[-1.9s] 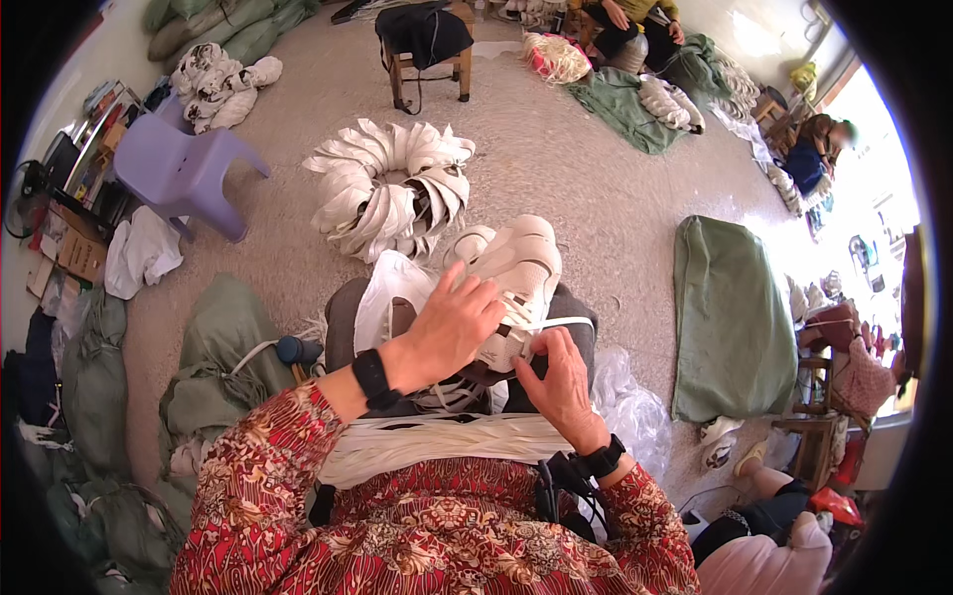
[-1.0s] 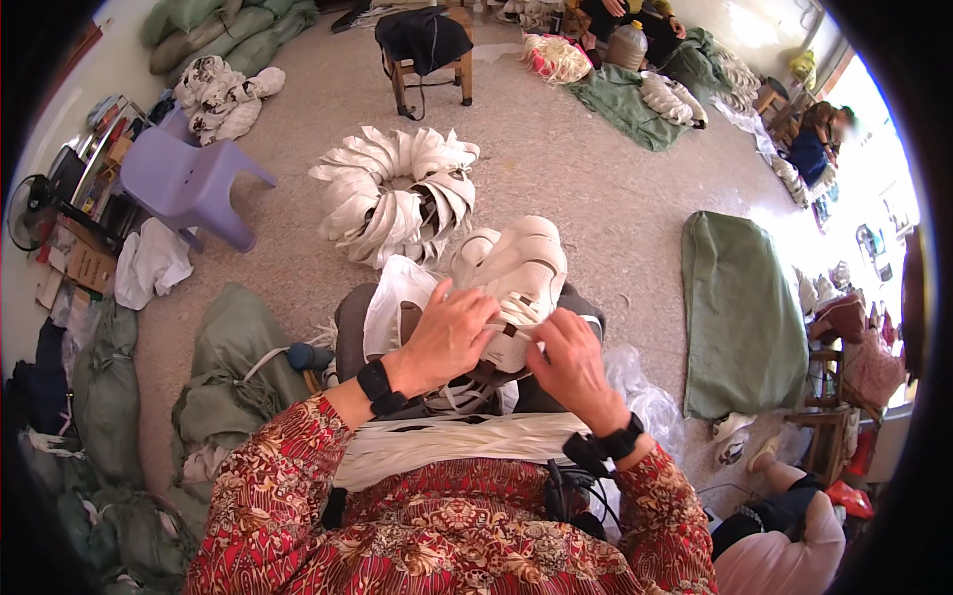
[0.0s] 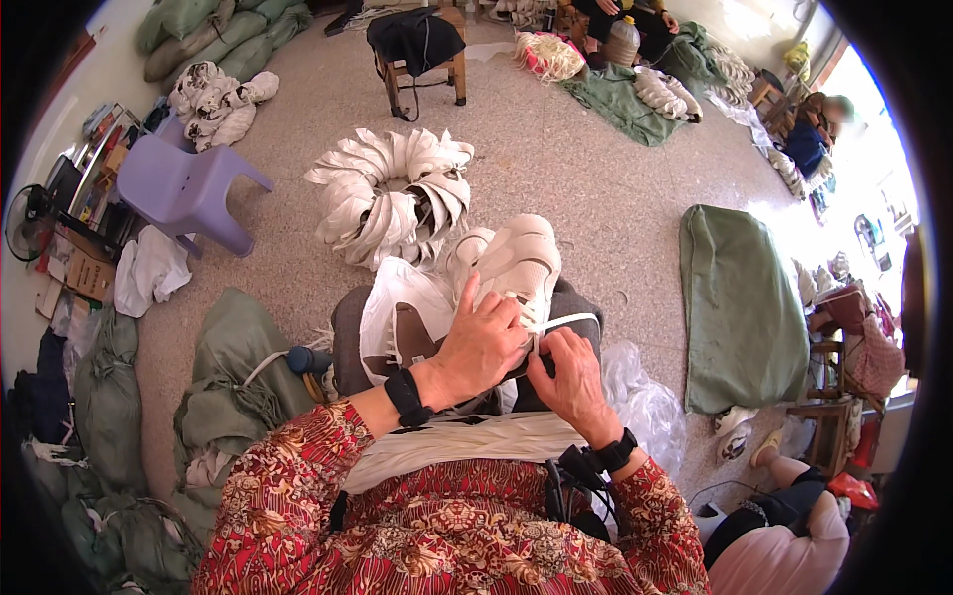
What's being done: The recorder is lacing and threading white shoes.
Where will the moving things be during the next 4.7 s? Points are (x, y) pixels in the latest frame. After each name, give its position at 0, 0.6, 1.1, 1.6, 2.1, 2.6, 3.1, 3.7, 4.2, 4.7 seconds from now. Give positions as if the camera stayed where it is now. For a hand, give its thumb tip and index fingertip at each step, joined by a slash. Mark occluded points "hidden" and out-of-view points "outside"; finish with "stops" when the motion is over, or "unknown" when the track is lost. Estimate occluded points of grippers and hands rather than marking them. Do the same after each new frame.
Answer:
white shoelace: (533, 323) (534, 315) (535, 317) (526, 314) (511, 315) (514, 312) (487, 316) (462, 308) (510, 314) (514, 318)
left hand: (519, 349)/(516, 342) (523, 328)/(518, 326) (519, 346)/(521, 340) (517, 347)/(520, 342) (487, 330)/(490, 307) (491, 350)/(486, 329) (481, 357)/(488, 354) (517, 336)/(521, 328) (510, 330)/(521, 324) (522, 333)/(530, 329)
right hand: (535, 357)/(545, 353) (536, 355)/(545, 351) (533, 358)/(546, 353) (536, 338)/(532, 323) (531, 348)/(527, 346) (543, 325)/(540, 308) (513, 320)/(509, 311) (469, 309)/(470, 302) (534, 338)/(534, 335) (529, 331)/(529, 352)

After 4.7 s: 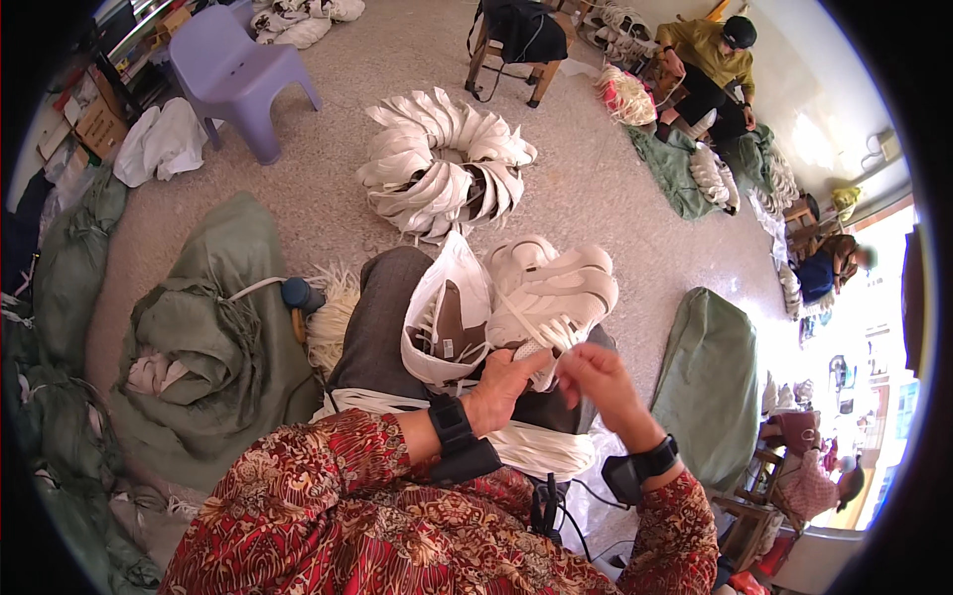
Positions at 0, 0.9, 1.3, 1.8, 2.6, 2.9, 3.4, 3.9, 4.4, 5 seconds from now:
white shoelace: (552, 336) (548, 335) (544, 337) (538, 324) (514, 312) (521, 319) (544, 330) (531, 337) (557, 339) (557, 339)
left hand: (551, 351)/(555, 349) (543, 344)/(549, 343) (540, 346)/(545, 339) (541, 346)/(546, 339) (530, 343)/(545, 346) (532, 346)/(544, 349) (538, 365)/(544, 343) (509, 398)/(507, 408) (563, 380)/(553, 399) (554, 416)/(535, 428)
right hand: (564, 353)/(555, 372) (569, 366)/(568, 364) (613, 405)/(611, 411) (561, 341)/(563, 337) (545, 342)/(553, 338) (550, 340)/(555, 338) (554, 361)/(561, 367) (638, 435)/(641, 429) (578, 372)/(579, 364) (566, 427)/(575, 410)

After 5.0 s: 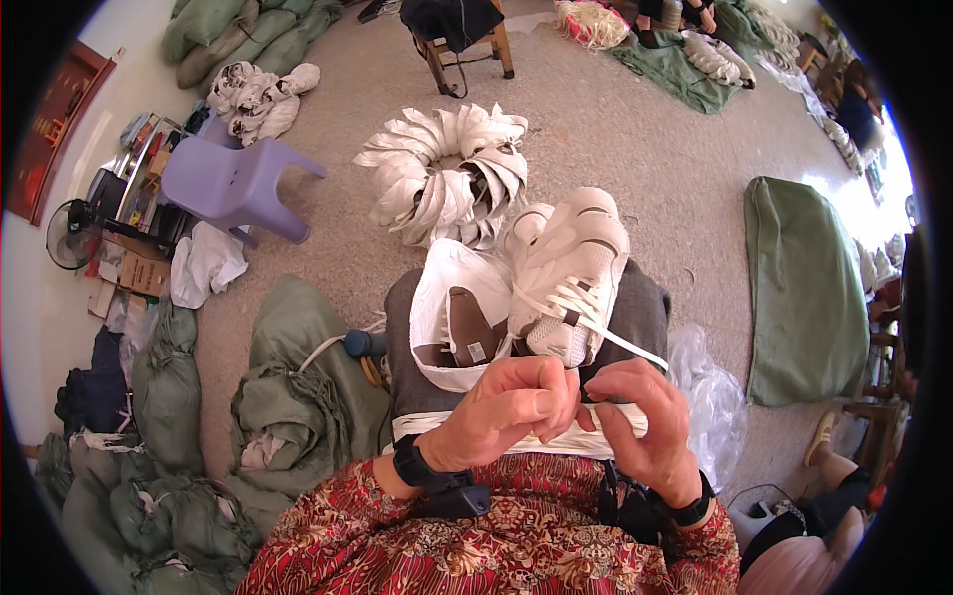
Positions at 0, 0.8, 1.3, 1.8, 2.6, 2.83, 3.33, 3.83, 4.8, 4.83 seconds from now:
left hand: (551, 402)/(537, 420) (562, 418)/(577, 427) (564, 412)/(570, 426) (549, 401)/(556, 420) (551, 404)/(558, 420) (551, 392)/(551, 407) (541, 336)/(543, 319) (546, 328)/(554, 308) (578, 350)/(584, 332) (578, 350)/(584, 332)
right hand: (596, 405)/(597, 385) (586, 443)/(583, 415) (593, 436)/(588, 399) (585, 432)/(574, 397) (586, 432)/(575, 406) (605, 407)/(603, 384) (591, 333)/(605, 334) (597, 335)/(604, 337) (767, 328)/(760, 313) (736, 333)/(729, 322)

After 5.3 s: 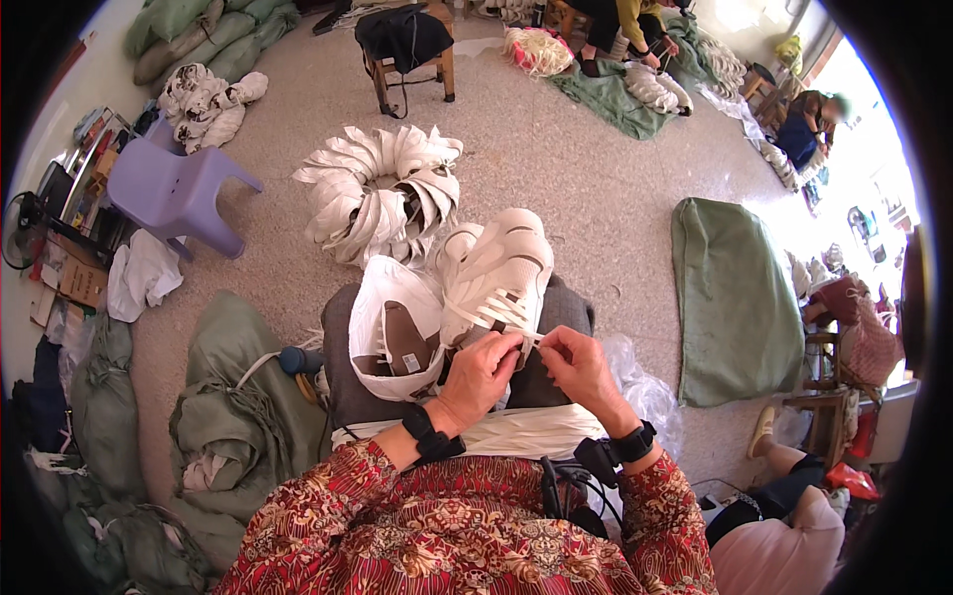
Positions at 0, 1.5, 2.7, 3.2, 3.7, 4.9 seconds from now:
left hand: (514, 355)/(519, 336) (418, 375)/(416, 374) (499, 307)/(508, 317) (441, 344)/(437, 355) (417, 389)/(414, 369) (469, 309)/(482, 295)
right hand: (544, 349)/(543, 348) (528, 353)/(540, 337) (543, 354)/(550, 347) (521, 360)/(541, 357) (523, 356)/(541, 348) (590, 293)/(580, 292)

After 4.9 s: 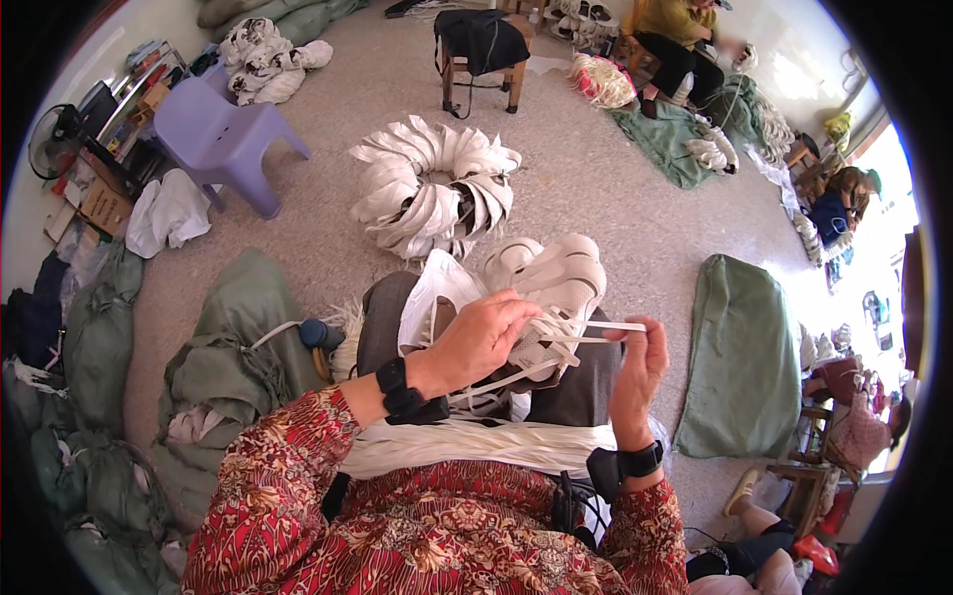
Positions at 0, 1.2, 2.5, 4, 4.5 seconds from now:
left hand: (525, 320)/(539, 309) (520, 325)/(520, 318) (511, 335)/(509, 328) (516, 324)/(518, 310) (544, 371)/(547, 362)
right hand: (633, 327)/(624, 325) (537, 359)/(533, 339) (533, 365)/(537, 367) (572, 371)/(572, 359) (523, 431)/(523, 429)

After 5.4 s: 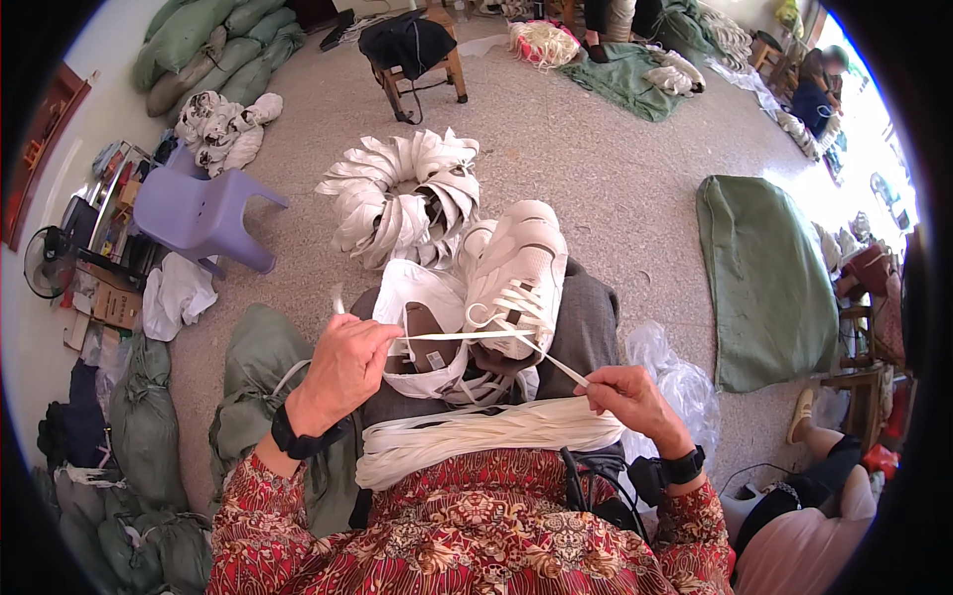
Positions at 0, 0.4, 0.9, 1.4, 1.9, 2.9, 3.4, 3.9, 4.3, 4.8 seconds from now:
left hand: (387, 341)/(398, 335) (380, 341)/(387, 331) (474, 390)/(489, 357) (455, 366)/(454, 364) (420, 328)/(423, 312) (526, 349)/(529, 337) (530, 348)/(529, 340) (440, 411)/(437, 409) (471, 398)/(462, 397) (483, 382)/(480, 379)
right hand: (591, 388)/(580, 393) (594, 401)/(582, 405) (555, 432)/(543, 425) (612, 392)/(596, 398) (661, 338)/(651, 343) (553, 347)/(553, 349) (548, 346)/(550, 341) (541, 366)/(549, 359) (551, 342)/(552, 332) (542, 354)/(554, 358)

